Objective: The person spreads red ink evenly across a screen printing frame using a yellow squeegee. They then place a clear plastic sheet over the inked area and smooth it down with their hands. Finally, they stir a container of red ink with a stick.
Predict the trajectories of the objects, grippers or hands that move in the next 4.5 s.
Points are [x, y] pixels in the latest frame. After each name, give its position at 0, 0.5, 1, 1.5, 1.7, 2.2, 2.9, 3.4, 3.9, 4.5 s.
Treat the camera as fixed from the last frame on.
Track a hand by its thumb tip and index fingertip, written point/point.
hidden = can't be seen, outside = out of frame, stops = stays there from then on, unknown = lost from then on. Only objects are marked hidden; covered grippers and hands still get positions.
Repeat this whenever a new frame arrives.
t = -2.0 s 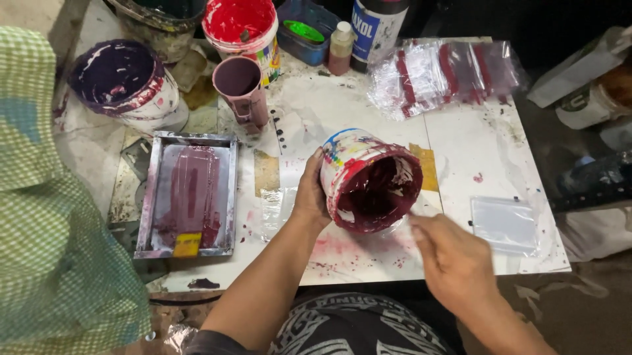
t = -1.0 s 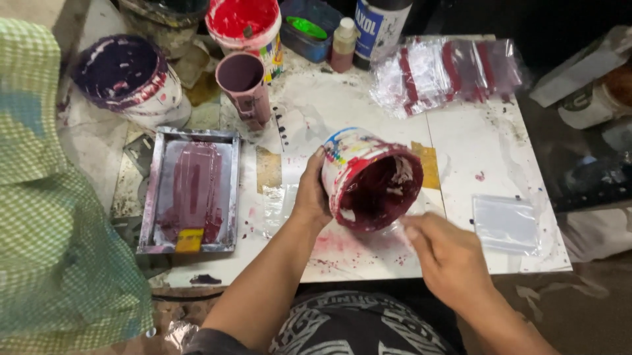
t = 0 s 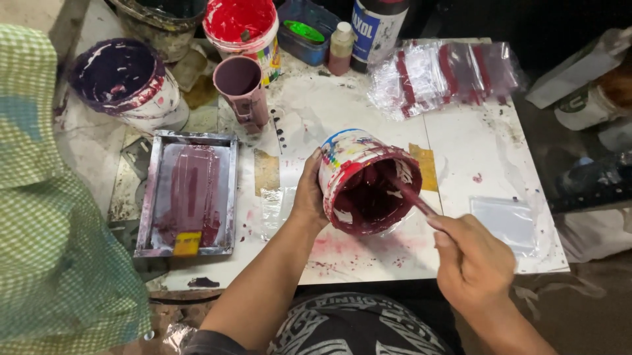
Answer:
ink-coated stirring stick: [415, 199] [393, 215] [397, 215] [402, 209] [394, 218] [409, 206] [407, 204] [395, 222] [385, 221] [400, 209]
right hand: [439, 233]/[431, 218] [428, 236]/[415, 224] [431, 238]/[417, 223] [428, 230]/[418, 219] [429, 237]/[415, 226] [420, 230]/[414, 220] [420, 227]/[410, 219] [410, 231]/[402, 227] [403, 239]/[392, 234] [429, 227]/[417, 218]

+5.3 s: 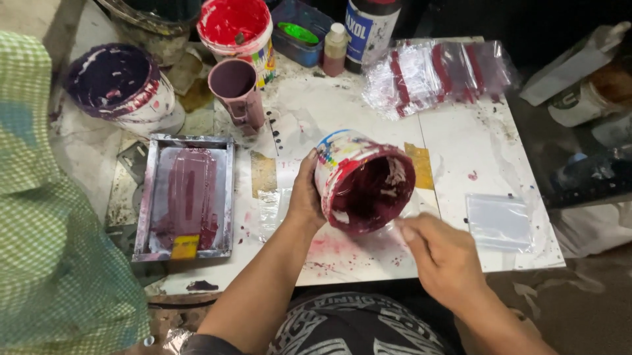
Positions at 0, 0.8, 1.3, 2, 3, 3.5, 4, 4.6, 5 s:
right hand: [405, 231]/[397, 227] [428, 232]/[411, 227] [427, 231]/[412, 222] [421, 245]/[409, 233] [405, 233]/[397, 225] [400, 238]/[392, 235] [411, 231]/[402, 222] [419, 238]/[402, 231] [402, 233]/[395, 232]

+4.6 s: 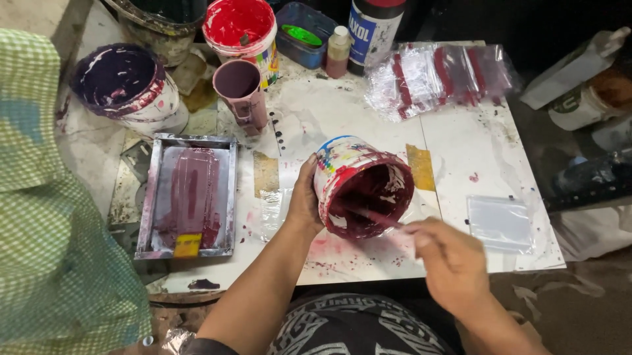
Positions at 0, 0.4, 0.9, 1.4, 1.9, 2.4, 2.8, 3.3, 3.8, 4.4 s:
ink-coated stirring stick: [387, 221] [388, 227] [402, 197] [383, 229] [409, 198] [401, 207] [383, 222] [388, 219] stops
right hand: [420, 238]/[404, 232] [403, 233]/[397, 233] [422, 228]/[413, 216] [406, 249]/[393, 242] [426, 231]/[420, 222] [421, 231]/[410, 222] [416, 242]/[402, 233] [420, 239]/[406, 227] [425, 235]/[409, 227] [409, 236]/[397, 225]

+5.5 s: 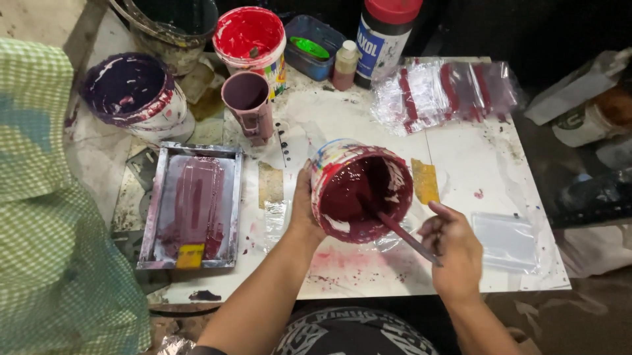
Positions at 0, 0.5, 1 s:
white tub of maroon ink: [361, 192] [406, 196] [365, 152]
ink-coated stirring stick: [397, 229] [450, 230] [402, 172]
left hand: [310, 161]/[336, 165] [353, 167]/[376, 169] [312, 145]/[323, 151]
right hand: [451, 232]/[429, 206] [406, 223]/[408, 221] [384, 184]/[390, 196]

